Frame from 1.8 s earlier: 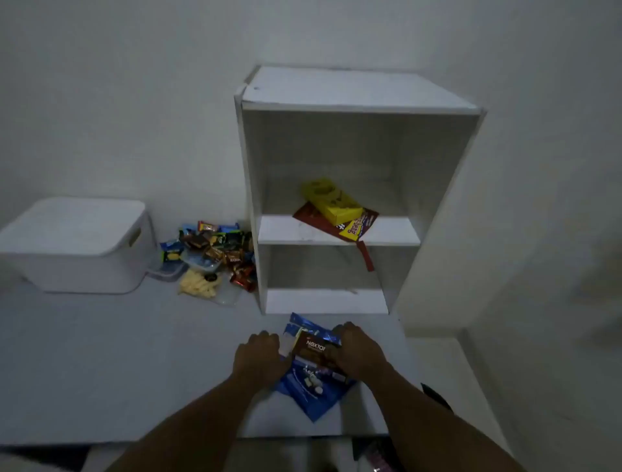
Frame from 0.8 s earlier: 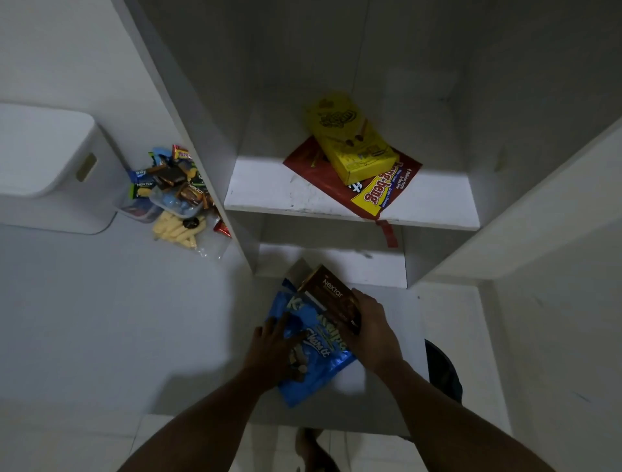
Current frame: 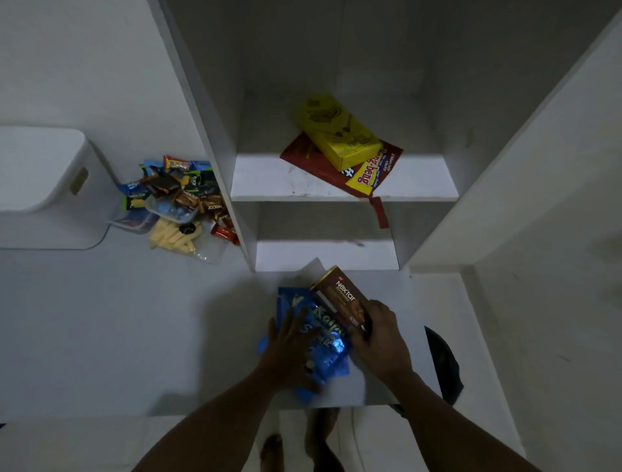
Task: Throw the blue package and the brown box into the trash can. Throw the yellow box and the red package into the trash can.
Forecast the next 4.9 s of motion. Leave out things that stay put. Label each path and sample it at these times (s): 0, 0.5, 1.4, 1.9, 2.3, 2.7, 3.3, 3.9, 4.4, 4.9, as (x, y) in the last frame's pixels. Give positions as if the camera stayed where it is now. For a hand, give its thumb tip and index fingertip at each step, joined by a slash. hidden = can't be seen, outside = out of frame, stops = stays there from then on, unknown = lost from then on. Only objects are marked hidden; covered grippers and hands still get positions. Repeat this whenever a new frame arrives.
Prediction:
blue snack package: (313, 339) (321, 347) (336, 326) (425, 345) (434, 414) (410, 440) (395, 385) (390, 365) stops
brown box: (342, 298) (354, 315) (434, 340) (554, 384) (562, 396) (485, 394) (462, 386) (460, 357) hidden hidden
left hand: (324, 389)/(319, 331) (322, 391)/(330, 321) (358, 380)/(357, 324) (498, 403)/(498, 341) (526, 438)/(496, 381) (482, 439)/(447, 398) (450, 395)/(421, 361) (463, 389)/(442, 359) (485, 288)/(458, 255) (442, 197)/(399, 168)
right hand: (350, 327)/(361, 303) (359, 346)/(373, 318) (433, 372)/(448, 353) (549, 408)/(564, 399) (563, 412)/(565, 413) (490, 400)/(490, 407) (468, 377)/(464, 377) (478, 372)/(472, 368) (516, 264)/(504, 248) (483, 158)/(470, 133)

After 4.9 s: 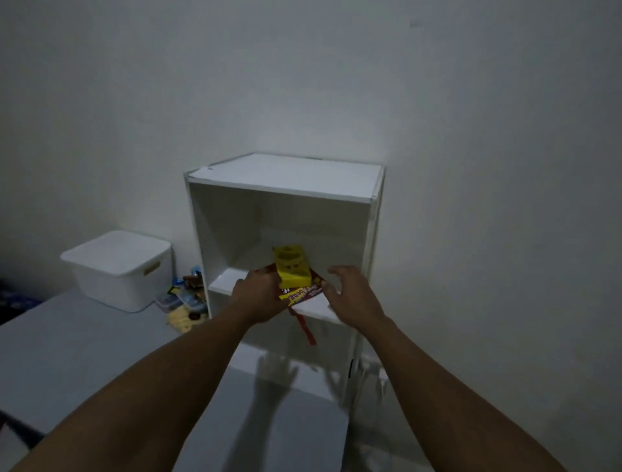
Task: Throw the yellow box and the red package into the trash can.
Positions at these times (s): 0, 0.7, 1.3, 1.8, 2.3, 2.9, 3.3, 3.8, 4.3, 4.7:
yellow box: (293, 267) (288, 258) (329, 252) (324, 249) (315, 269) (432, 440) outside outside outside hidden
red snack package: (297, 290) (295, 299) (308, 293) (306, 290) (274, 304) (360, 426) outside outside outside outside
left hand: (295, 301)/(286, 283) (280, 288)/(276, 272) (289, 291)/(297, 269) (264, 270)/(272, 251) (239, 305)/(244, 288) outside/(342, 433) outside outside outside outside
right hand: (326, 284)/(330, 272) (266, 269)/(288, 271) (306, 268)/(323, 262) (297, 264)/(315, 256) (285, 303)/(308, 288) outside outside outside outside outside

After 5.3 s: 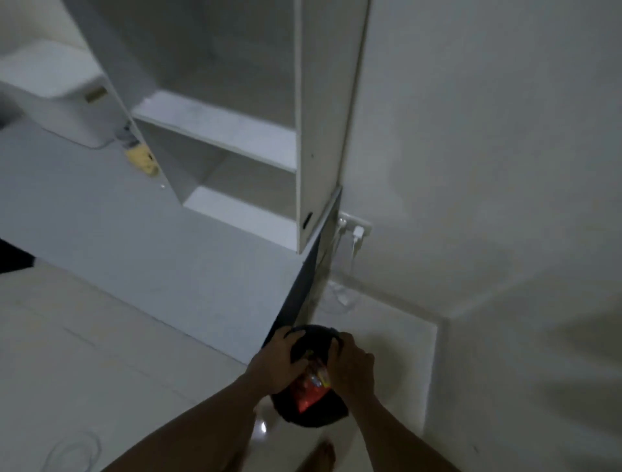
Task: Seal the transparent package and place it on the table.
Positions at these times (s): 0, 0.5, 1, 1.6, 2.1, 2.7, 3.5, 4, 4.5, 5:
transparent zip bag of yellow snacks: (144, 161) (144, 161) (144, 161) (144, 161) (144, 161) (150, 159) (157, 166) (140, 147) (69, 93) (26, 45)
left hand: (310, 360)/(300, 329) (143, 266)/(138, 235) (4, 183)/(2, 154) (37, 140)/(41, 122) (91, 128)/(102, 118) (118, 139)/(126, 133) (125, 161)/(133, 151) (111, 147)/(124, 141) (49, 54)/(48, 61) outside
right hand: (337, 337)/(339, 335) (193, 253)/(201, 248) (47, 161)/(65, 153) (79, 130)/(94, 127) (122, 129)/(132, 132) (144, 147)/(157, 149) (155, 156)/(158, 151) (116, 117)/(122, 109) (47, 52)/(66, 38) outside

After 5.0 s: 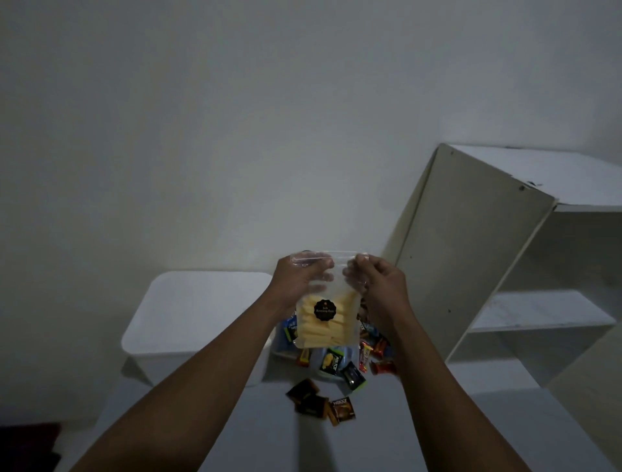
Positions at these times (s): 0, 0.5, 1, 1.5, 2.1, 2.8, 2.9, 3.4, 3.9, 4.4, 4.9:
transparent zip bag of yellow snacks: (327, 303) (323, 302) (332, 292) (330, 291) (340, 293) (341, 293) (341, 292) (342, 281) (333, 278) (335, 284) (338, 283)
left hand: (332, 262)/(331, 260) (330, 260)/(328, 258) (320, 245)/(321, 247) (315, 241)/(321, 247) (343, 248)/(343, 250) (345, 249)/(349, 254) (343, 247)/(344, 251) (327, 231)/(339, 238) (313, 225)/(320, 234) (334, 238)/(337, 241) (341, 241)/(346, 244)
right hand: (358, 258)/(350, 263) (346, 258)/(342, 261) (364, 251)/(358, 252) (350, 250)/(347, 251) (356, 251)/(354, 251) (354, 255)/(352, 255) (359, 251)/(356, 252) (383, 239)/(369, 243) (372, 238)/(360, 240) (348, 247)/(349, 242) (347, 244)/(345, 243)

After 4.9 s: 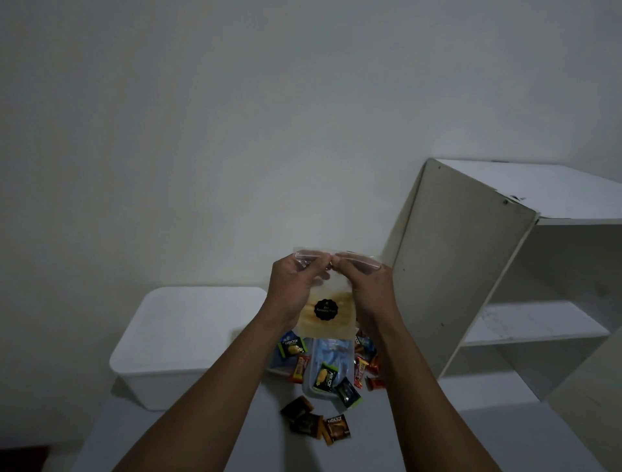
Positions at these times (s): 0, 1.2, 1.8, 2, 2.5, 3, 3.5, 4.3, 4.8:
transparent zip bag of yellow snacks: (327, 298) (317, 296) (317, 306) (311, 314) (319, 284) (318, 305) (323, 311) (329, 304) (322, 300)
left hand: (327, 256)/(333, 259) (300, 240)/(305, 248) (312, 255)/(309, 264) (310, 263)/(309, 269) (311, 264)/(305, 269) (316, 260)/(316, 260) (326, 261)/(325, 264) (324, 258)/(323, 262) (307, 248)/(314, 253)
right hand: (334, 259)/(332, 258) (359, 258)/(351, 262) (330, 283)/(330, 280) (324, 283)/(325, 289) (348, 259)/(342, 265) (352, 259)/(346, 268) (339, 269)/(339, 270) (345, 260)/(344, 257) (337, 256)/(337, 252)

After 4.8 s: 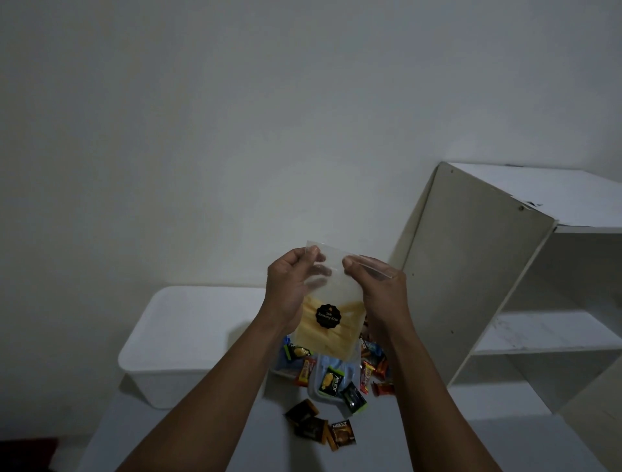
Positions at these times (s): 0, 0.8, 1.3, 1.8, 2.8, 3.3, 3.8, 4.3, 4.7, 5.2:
transparent zip bag of yellow snacks: (330, 305) (331, 309) (335, 299) (329, 301) (338, 322) (316, 318) (315, 306) (320, 350) (289, 439) outside
left hand: (317, 251)/(324, 256) (336, 262)/(337, 263) (323, 246)/(332, 254) (314, 247)/(322, 252) (339, 289)/(341, 290) (325, 286)/(325, 284) (317, 293)/(315, 276) (303, 322)/(302, 314) (278, 439)/(277, 419) outside
right hand: (346, 260)/(347, 256) (343, 266)/(343, 263) (375, 251)/(360, 257) (371, 257)/(357, 257) (346, 276)/(340, 292) (332, 300)/(329, 294) (332, 304)/(328, 292) (349, 318)/(342, 310) (317, 412)/(317, 407) outside

